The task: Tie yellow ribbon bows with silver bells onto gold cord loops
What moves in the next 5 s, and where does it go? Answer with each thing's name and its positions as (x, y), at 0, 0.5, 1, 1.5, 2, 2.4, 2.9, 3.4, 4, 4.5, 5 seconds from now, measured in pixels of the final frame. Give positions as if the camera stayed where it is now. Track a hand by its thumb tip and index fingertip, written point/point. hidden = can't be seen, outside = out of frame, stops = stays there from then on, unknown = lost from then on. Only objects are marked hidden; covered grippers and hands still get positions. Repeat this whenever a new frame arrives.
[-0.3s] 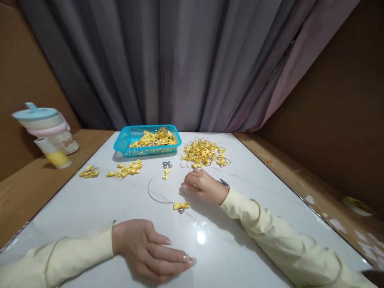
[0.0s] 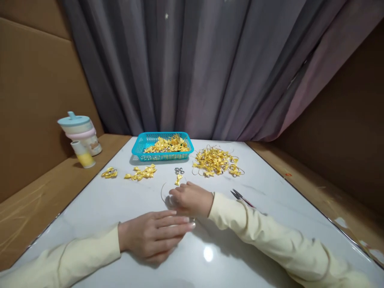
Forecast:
left hand: (170, 248)/(182, 241) (169, 207)/(172, 181) (175, 208)/(184, 202) (173, 198)/(173, 200) (169, 189)/(170, 191) (171, 189)/(173, 191) (184, 175)/(184, 179) (181, 192)/(178, 201) (181, 196)/(177, 205) (188, 206)/(181, 216) (191, 208)/(189, 218)
right hand: (175, 207)/(174, 198) (183, 201)/(171, 202) (174, 225)/(181, 230) (173, 221)/(181, 219) (180, 196)/(179, 198) (182, 189)/(181, 194) (196, 174)/(193, 174) (192, 195)/(191, 194) (197, 200)/(192, 198) (196, 207)/(194, 202) (196, 208)/(193, 204)

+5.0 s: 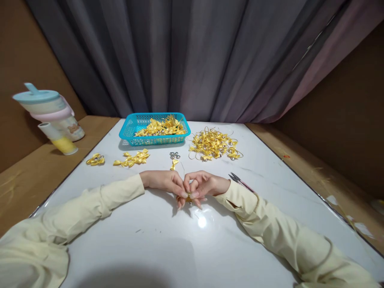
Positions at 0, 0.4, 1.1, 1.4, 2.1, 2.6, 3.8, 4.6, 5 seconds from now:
left hand: (188, 196)/(186, 206) (185, 197)/(182, 204) (185, 201)/(185, 210) (184, 206)/(184, 210) (183, 205)/(182, 210) (183, 202)/(184, 209) (189, 183)/(193, 185) (191, 204)/(185, 201) (189, 196)/(193, 196)
right hand: (193, 197)/(190, 191) (192, 196)/(188, 193) (188, 201)/(189, 208) (188, 202)/(189, 209) (186, 204)/(187, 210) (189, 200)/(186, 207) (192, 187)/(193, 192) (200, 209)/(202, 216) (193, 194)/(195, 196)

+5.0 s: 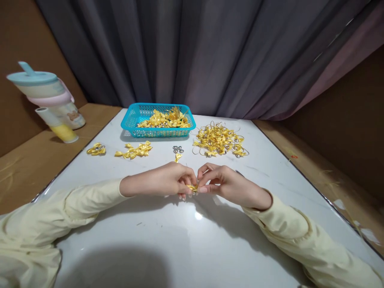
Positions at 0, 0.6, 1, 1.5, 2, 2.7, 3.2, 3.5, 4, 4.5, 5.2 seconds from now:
yellow ribbon bow with silver bell on gold cord: (193, 188) (196, 181) (197, 178) (198, 177) (201, 177) (198, 179) (202, 181) (203, 182) (202, 184) stops
left hand: (191, 193)/(195, 193) (197, 182)/(199, 181) (201, 181)/(199, 178) (203, 179)/(198, 185) (199, 178)/(199, 186) (198, 182)/(197, 188) (199, 180)/(194, 188) (199, 180)/(194, 188) (199, 182)/(194, 191) (199, 181)/(194, 189) (197, 185)/(195, 192)
right hand: (196, 191)/(197, 193) (201, 183)/(200, 189) (202, 179)/(200, 186) (204, 179)/(206, 188) (209, 181)/(206, 187) (208, 182)/(205, 186) (208, 191)/(194, 176) (200, 193)/(199, 194) (208, 172)/(206, 178) (213, 154)/(209, 158) (206, 188)/(204, 185)

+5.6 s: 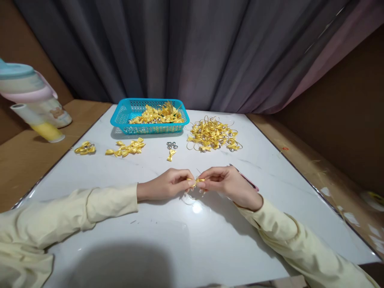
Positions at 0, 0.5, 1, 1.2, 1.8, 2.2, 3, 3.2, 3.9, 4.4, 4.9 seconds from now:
yellow ribbon bow with silver bell on gold cord: (197, 182) (193, 185) (199, 181) (199, 180) (199, 179) (197, 179) (193, 162) (194, 163) (196, 168) (198, 174) (199, 179)
left hand: (194, 183)/(192, 190) (194, 181)/(190, 191) (195, 183)/(192, 190) (195, 183)/(193, 188) (196, 182)/(192, 188) (195, 183)/(193, 189) (190, 165)/(187, 173) (191, 166)/(188, 174) (193, 170)/(190, 178) (195, 176)/(192, 185) (197, 179)/(193, 188)
right hand: (197, 188)/(198, 182) (197, 188)/(198, 183) (202, 185)/(200, 181) (201, 185)/(200, 179) (204, 181)/(201, 178) (202, 179)/(200, 176) (208, 175)/(207, 182) (206, 171)/(205, 179) (208, 171)/(209, 174) (204, 179)/(206, 186) (221, 155)/(222, 158)

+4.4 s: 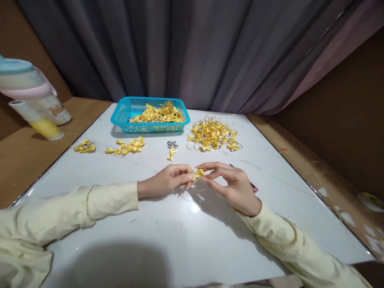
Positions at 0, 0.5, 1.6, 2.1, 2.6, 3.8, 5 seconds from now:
yellow ribbon bow with silver bell on gold cord: (199, 174) (200, 178) (200, 185) (197, 185) (197, 182) (198, 178) (197, 167)
left hand: (196, 175)/(193, 184) (197, 179)/(193, 187) (199, 185)/(193, 192) (197, 185)/(192, 192) (196, 184)/(192, 191) (196, 180)/(192, 185) (195, 168)/(193, 175)
right hand: (205, 179)/(207, 186) (222, 154)/(223, 158) (201, 187)/(198, 186) (199, 188)/(197, 186) (199, 184)/(199, 183) (221, 169)/(212, 155) (202, 176)/(208, 190)

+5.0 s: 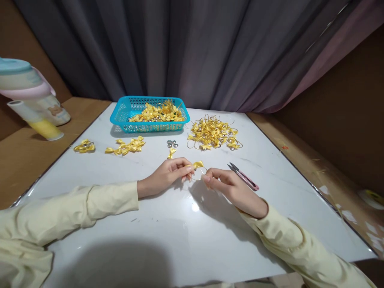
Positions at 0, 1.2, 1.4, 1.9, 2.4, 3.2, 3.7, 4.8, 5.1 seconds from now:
yellow ribbon bow with silver bell on gold cord: (197, 166) (191, 156) (194, 161) (197, 164) (198, 165) stops
left hand: (195, 167)/(193, 174) (190, 160)/(188, 166) (193, 164)/(191, 170) (193, 166)/(192, 172) stops
right hand: (202, 175)/(209, 189) (215, 165)/(211, 166) (205, 173)/(205, 178) (205, 176)/(204, 180) (207, 177)/(206, 183) (204, 177)/(205, 182) stops

